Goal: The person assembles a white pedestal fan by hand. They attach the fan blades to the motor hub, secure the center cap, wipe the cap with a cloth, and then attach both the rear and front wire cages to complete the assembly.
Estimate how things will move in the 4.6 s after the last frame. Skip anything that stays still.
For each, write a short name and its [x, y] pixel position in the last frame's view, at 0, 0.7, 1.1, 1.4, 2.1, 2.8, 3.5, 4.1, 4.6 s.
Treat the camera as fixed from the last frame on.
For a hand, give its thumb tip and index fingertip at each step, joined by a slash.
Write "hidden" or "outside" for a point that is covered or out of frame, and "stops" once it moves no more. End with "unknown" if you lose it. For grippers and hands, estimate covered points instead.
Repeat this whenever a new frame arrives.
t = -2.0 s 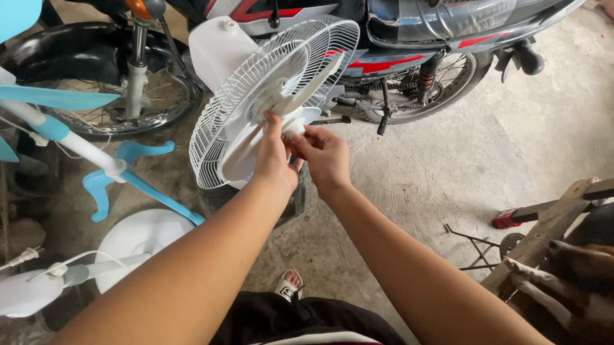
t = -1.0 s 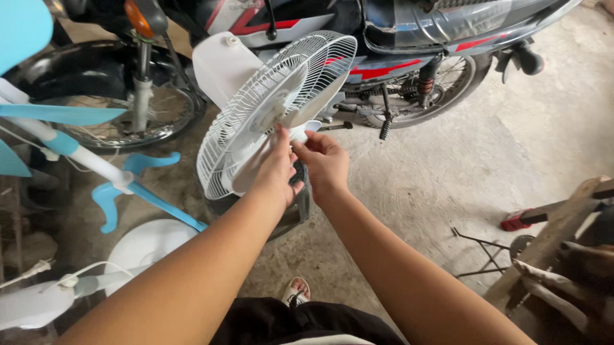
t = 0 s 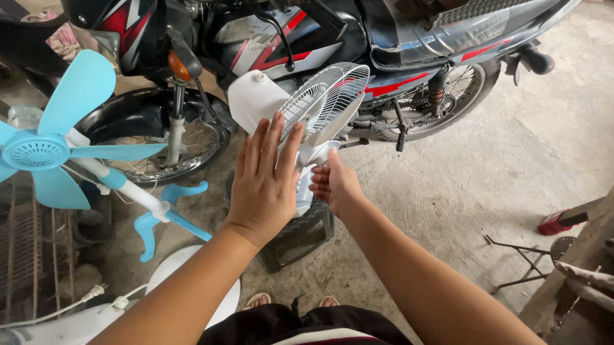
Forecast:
white fan blade cap: hidden [326, 163] [328, 161] [326, 173] [318, 164] [321, 142] [318, 143] hidden hidden
white fan blades: [315, 146] [315, 146] [315, 146] [315, 146] [302, 137] [292, 132] [290, 130] [290, 132] [297, 146]
white fan with rear wire cage: [295, 127] [293, 133] [292, 131] [289, 127] [279, 122] [266, 120] [262, 119] [259, 124] [275, 131]
left hand: [297, 168]/[297, 122] [297, 176]/[300, 127] [297, 177]/[306, 137] [310, 165]/[264, 112] [285, 128]/[264, 100] [285, 132]/[258, 102] [288, 136]/[256, 105] [297, 171]/[296, 151] [315, 148]/[314, 157]
right hand: [334, 151]/[317, 173] [339, 160]/[340, 161] [338, 165]/[333, 154] [333, 153]/[327, 153] [331, 147]/[321, 153] [330, 141]/[332, 139] [327, 126]/[316, 151] [309, 157]/[314, 158] [306, 153]/[294, 162]

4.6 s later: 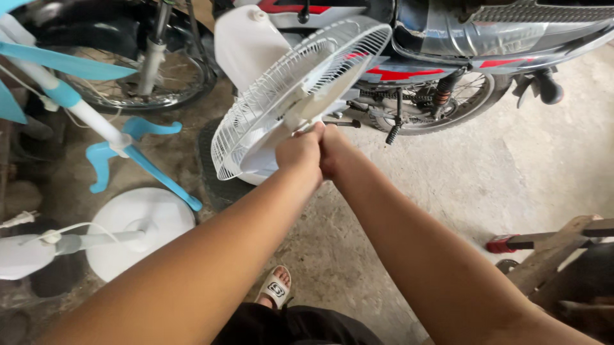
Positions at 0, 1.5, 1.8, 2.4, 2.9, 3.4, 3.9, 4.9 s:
white fan blade cap: hidden hidden [312, 122] [315, 132] [316, 128] [312, 132] [307, 139] [323, 151]
white fan blades: [301, 115] [312, 108] [303, 101] [308, 111] [308, 110] [300, 113] [299, 117] [297, 121]
white fan with rear wire cage: [282, 91] [296, 87] [285, 82] [291, 89] [291, 88] [282, 89] stops
left hand: [321, 123]/[316, 132] [324, 114]/[319, 120] [306, 103]/[317, 121] [309, 112]/[316, 124] [308, 116]/[313, 124] [301, 118]/[298, 136] [293, 121]/[301, 125] [303, 136]/[302, 132]
right hand: [308, 125]/[292, 131] [322, 129]/[325, 123] [318, 115]/[309, 137] [331, 132]/[304, 149] [321, 125]/[315, 132] [325, 130]/[303, 141] [315, 146]/[306, 139] [332, 163]/[320, 144]

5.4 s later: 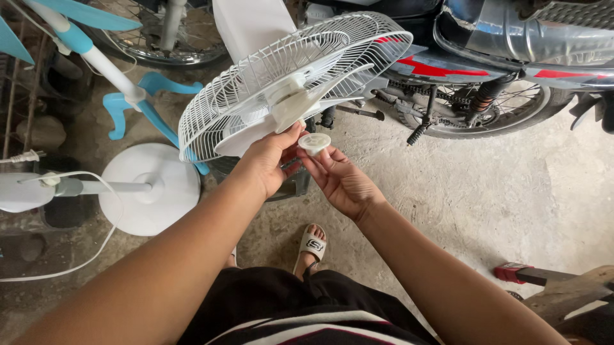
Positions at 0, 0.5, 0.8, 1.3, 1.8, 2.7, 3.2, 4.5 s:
white fan blade cap: [314, 144] [305, 129] [305, 124] [308, 127] [305, 130] [305, 123] [294, 118] [290, 115]
white fan blades: [295, 108] [294, 107] [294, 104] [299, 105] [295, 107] [292, 102] [286, 100] [289, 90]
white fan with rear wire cage: [280, 78] [280, 77] [279, 73] [282, 75] [277, 78] [274, 74] [269, 69] [275, 58]
left hand: [297, 124]/[301, 126] [290, 122]/[292, 120] [294, 119]/[296, 117] [295, 122]/[296, 124] [289, 122]/[291, 123] [299, 114]/[301, 120] [297, 117]/[300, 122] [273, 102]/[273, 107]
right hand: [323, 153]/[313, 143] [309, 140]/[317, 132] [307, 134]/[316, 125] [303, 138]/[318, 126] [299, 141]/[324, 106] [305, 133]/[311, 96] [304, 134]/[311, 94] [335, 102]/[314, 88]

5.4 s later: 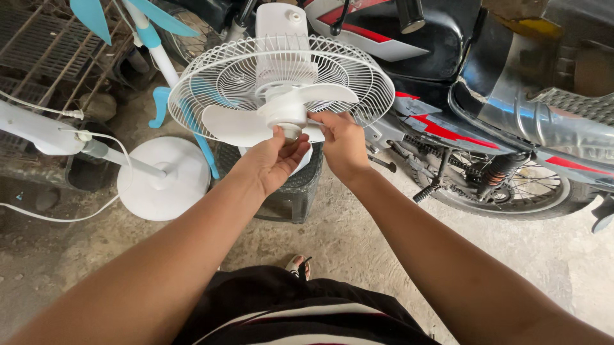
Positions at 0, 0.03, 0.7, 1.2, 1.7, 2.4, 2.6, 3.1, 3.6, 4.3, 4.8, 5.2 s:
white fan blade cap: [287, 132] [286, 133] [289, 137] [296, 131] [292, 135] [298, 128] [299, 127] [312, 138] [300, 130] [298, 133] [303, 137] [292, 130]
white fan with rear wire cage: [283, 81] [283, 82] [279, 88] [271, 80] [281, 82] [284, 78] [280, 74] [284, 77] [280, 76] [269, 77] [275, 82] [269, 75]
left hand: [278, 128]/[292, 132] [277, 128]/[293, 134] [279, 138]/[293, 155] [256, 137]/[256, 118] [287, 131]/[270, 100] [284, 131]/[282, 102] [286, 126]/[283, 89] [292, 131]/[292, 92] [291, 120]/[291, 93] [284, 133]/[280, 92] [283, 134]/[287, 97] [272, 133]/[276, 93]
right hand: [325, 129]/[312, 116] [323, 128]/[311, 114] [299, 143]/[290, 147] [290, 138]/[307, 132] [292, 146]/[295, 139] [293, 134]/[300, 131] [296, 131]/[308, 126] [324, 138]/[305, 138] [291, 136]/[310, 129] [303, 132]/[301, 150] [320, 137]/[307, 140] [300, 129]/[296, 130]

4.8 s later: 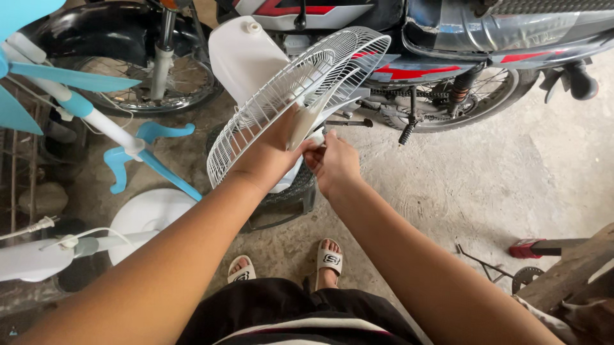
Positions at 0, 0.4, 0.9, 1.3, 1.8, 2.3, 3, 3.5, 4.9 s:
white fan blade cap: [317, 137] [312, 136] [308, 141] [303, 141] [362, 133] [381, 136] [377, 145] [474, 176] outside
white fan blades: [305, 122] [300, 120] [297, 124] [291, 127] [291, 127] [297, 122] [349, 130] stops
white fan with rear wire cage: [281, 98] [277, 93] [273, 98] [266, 102] [274, 101] [273, 96] [330, 115] stops
left hand: [312, 143]/[299, 107] [304, 147]/[291, 107] [302, 145]/[282, 110] [301, 142]/[285, 110] [285, 152]/[281, 105] [291, 154]/[276, 115] [317, 158]/[303, 143] [511, 224]/[500, 153] outside
right hand: [333, 130]/[323, 139] [321, 132]/[313, 133] [321, 140]/[296, 154] [316, 131]/[306, 143] [369, 144]/[351, 120] [400, 149]/[385, 120] [385, 158]/[358, 139] [463, 181]/[431, 167] unknown

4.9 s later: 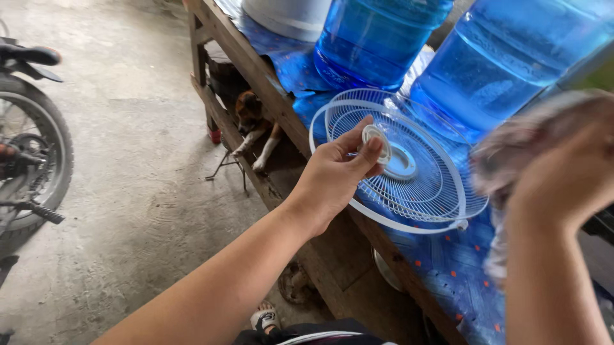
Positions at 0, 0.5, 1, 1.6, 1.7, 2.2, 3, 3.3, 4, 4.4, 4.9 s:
white fan blade cap: [376, 145] [276, 165] [270, 218] [260, 279] [269, 312] outside outside outside outside outside outside
pale cloth rag: [523, 153] [283, 244] [285, 271] outside outside outside outside outside outside outside outside
left hand: [384, 141]/[379, 123] [285, 181]/[284, 137] [294, 238]/[280, 189] [260, 298]/[266, 257] [273, 325]/[267, 280] outside/[325, 326] outside outside outside outside outside
right hand: [592, 110]/[594, 106] [295, 186]/[288, 170] [295, 209]/[305, 194] [297, 295]/[286, 278] [303, 326]/[293, 306] [342, 318]/[345, 312] outside outside outside/[331, 336] outside/[343, 342] [394, 307]/[365, 289]

